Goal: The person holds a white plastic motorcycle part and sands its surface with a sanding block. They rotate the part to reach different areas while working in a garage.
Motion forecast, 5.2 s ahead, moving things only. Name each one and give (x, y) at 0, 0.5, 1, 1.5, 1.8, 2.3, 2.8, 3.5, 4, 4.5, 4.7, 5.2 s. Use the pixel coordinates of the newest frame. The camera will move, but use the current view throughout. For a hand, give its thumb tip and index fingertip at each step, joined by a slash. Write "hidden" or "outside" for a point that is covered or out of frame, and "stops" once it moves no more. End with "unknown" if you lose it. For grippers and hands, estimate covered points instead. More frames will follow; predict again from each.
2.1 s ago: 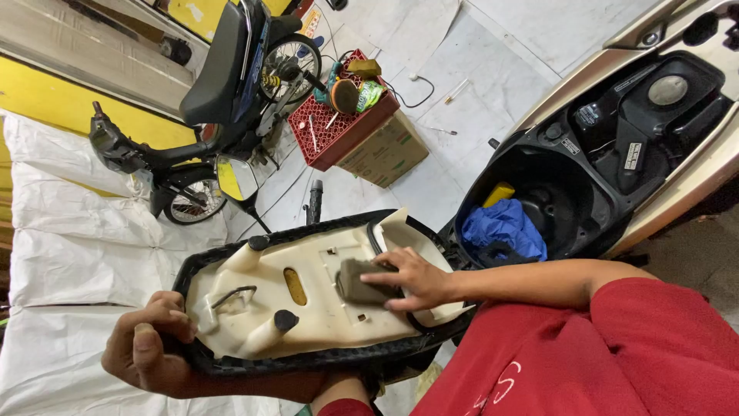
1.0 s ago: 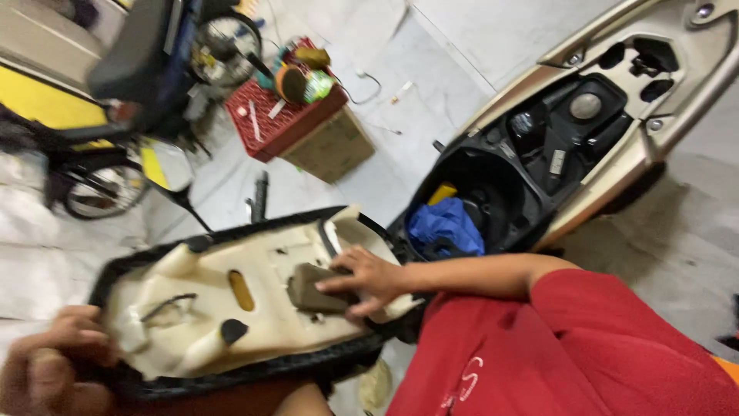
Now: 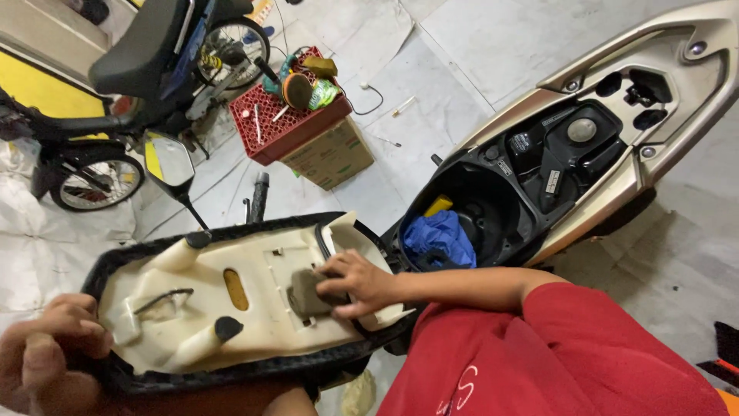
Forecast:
motorcycle seat with white plastic underside: (252, 300) (260, 301) (262, 290) (255, 300) (247, 309) (254, 303) (255, 293) (256, 300) (250, 301) stops
grey-brown sanding pad: (312, 292) (320, 285) (322, 262) (319, 283) (313, 290) (309, 289) (313, 283) (313, 296) (307, 277) (300, 281) (303, 293) (302, 287)
left hand: (42, 354)/(85, 344) (60, 335)/(102, 332) (68, 294)/(91, 296) (75, 321)/(82, 323) (61, 327)/(61, 338) (61, 326)/(56, 326) (65, 328)/(72, 321) (67, 336)/(70, 334) (56, 340)/(63, 337) (39, 336)/(67, 332) (26, 355)/(52, 331) (36, 341)/(67, 326)
right hand: (337, 314)/(321, 291) (342, 306)/(327, 286) (342, 288)/(327, 261) (343, 305)/(326, 284) (340, 310)/(321, 289) (325, 319)/(313, 288) (330, 316)/(320, 283) (333, 331)/(318, 298) (321, 310)/(311, 275) (310, 316)/(302, 277) (319, 324)/(306, 289) (310, 310)/(306, 276)

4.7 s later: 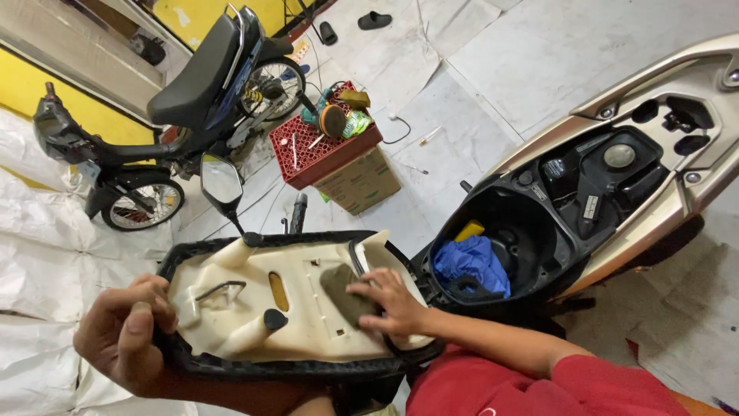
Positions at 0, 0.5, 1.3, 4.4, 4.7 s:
grey-brown sanding pad: (346, 292) (346, 287) (350, 286) (350, 283) (348, 274)
right hand: (362, 324)/(350, 289) (353, 309)/(350, 276) (368, 306)/(361, 287) (371, 299)/(369, 292) (366, 295)/(366, 286)

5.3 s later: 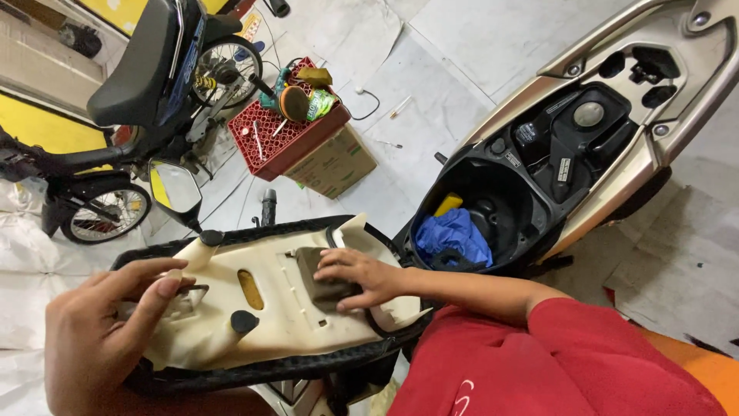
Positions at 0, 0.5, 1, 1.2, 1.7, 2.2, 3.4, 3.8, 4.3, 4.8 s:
motorcycle seat with white plastic underside: (268, 300) (269, 297) (255, 302) (258, 302) (250, 297) (238, 306) (240, 308) (236, 315) (234, 320) (236, 322)
grey-brown sanding pad: (322, 277) (327, 277) (314, 276) (319, 294) (312, 280) (306, 278) (300, 287) stops
left hand: (172, 278)/(173, 261) (157, 282)/(170, 279) (144, 289)/(159, 276) (126, 289)/(157, 285) (93, 309)/(126, 293) (120, 324)/(137, 290) (91, 335)/(110, 292) (84, 342)/(100, 296) (77, 356)/(100, 306) (72, 356)/(103, 306)
right hand: (339, 312)/(316, 281) (334, 305)/(321, 272) (323, 306)/(305, 271) (324, 319)/(307, 288) (321, 308)/(306, 273) (306, 304)/(307, 269) stops

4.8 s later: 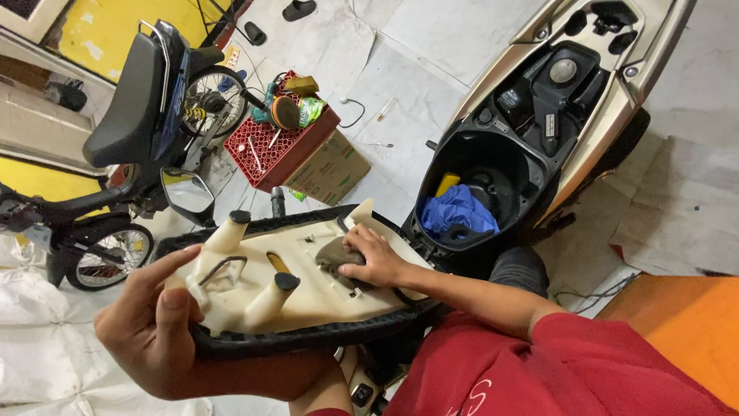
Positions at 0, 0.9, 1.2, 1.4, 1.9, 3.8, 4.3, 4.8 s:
grey-brown sanding pad: (338, 259) (343, 268) (338, 260) (344, 262) (347, 255) (354, 236) (351, 240) (366, 269)
left hand: (175, 278)/(186, 247) (160, 289)/(177, 252) (161, 287)/(180, 252) (167, 280)/(184, 248) (175, 274)/(193, 253) unknown
right hand: (344, 274)/(346, 250) (351, 283)/(348, 253) (344, 274)/(346, 247) (351, 275)/(352, 252) (356, 263)/(351, 245) (376, 254)/(362, 234) (371, 261)/(352, 237) (388, 275)/(366, 251)

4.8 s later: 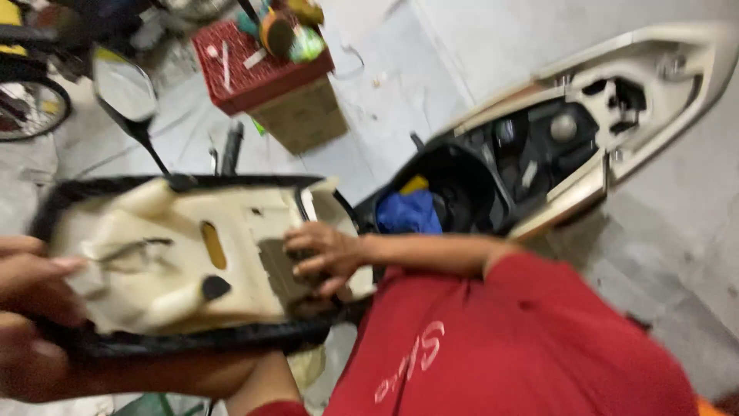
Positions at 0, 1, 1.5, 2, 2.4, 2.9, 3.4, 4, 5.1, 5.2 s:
motorcycle seat with white plastic underside: hidden (225, 263) (216, 266) (214, 286) (214, 290) (214, 287) (232, 264) (234, 274) (225, 287) (227, 281)
grey-brown sanding pad: (291, 275) (293, 238) (292, 259) (280, 250) (277, 258) (277, 257) (308, 267) (297, 255) (285, 260) (291, 277)
right hand: (315, 285)/(296, 258) (303, 271)/(296, 230) (307, 281)/(296, 255) (291, 277)/(293, 249) (283, 281)/(285, 248) (285, 279)/(281, 246) (327, 280)/(312, 250) (312, 279)/(290, 241) (299, 280)/(284, 247) (307, 293)/(286, 262)

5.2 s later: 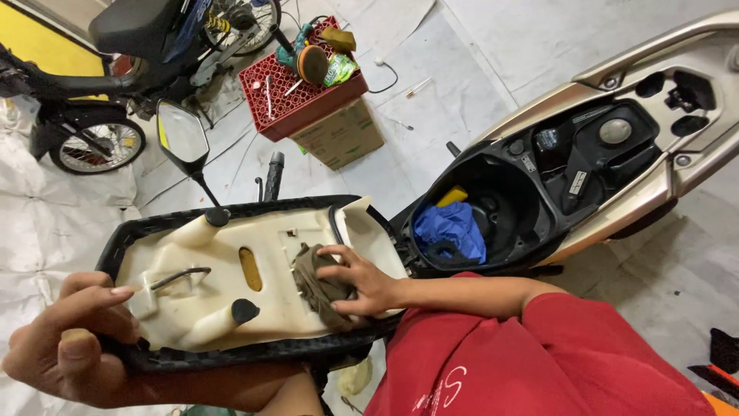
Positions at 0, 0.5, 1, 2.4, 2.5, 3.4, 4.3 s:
motorcycle seat with white plastic underside: (260, 281) (264, 288) (254, 284) (255, 301) (250, 296) (253, 294) (247, 300)
left hand: (74, 337)/(116, 293) (83, 330)/(122, 291) (72, 326)/(111, 293) (77, 347)/(121, 306) (69, 355)/(116, 310) (63, 356)/(118, 302) (66, 353)/(112, 306)

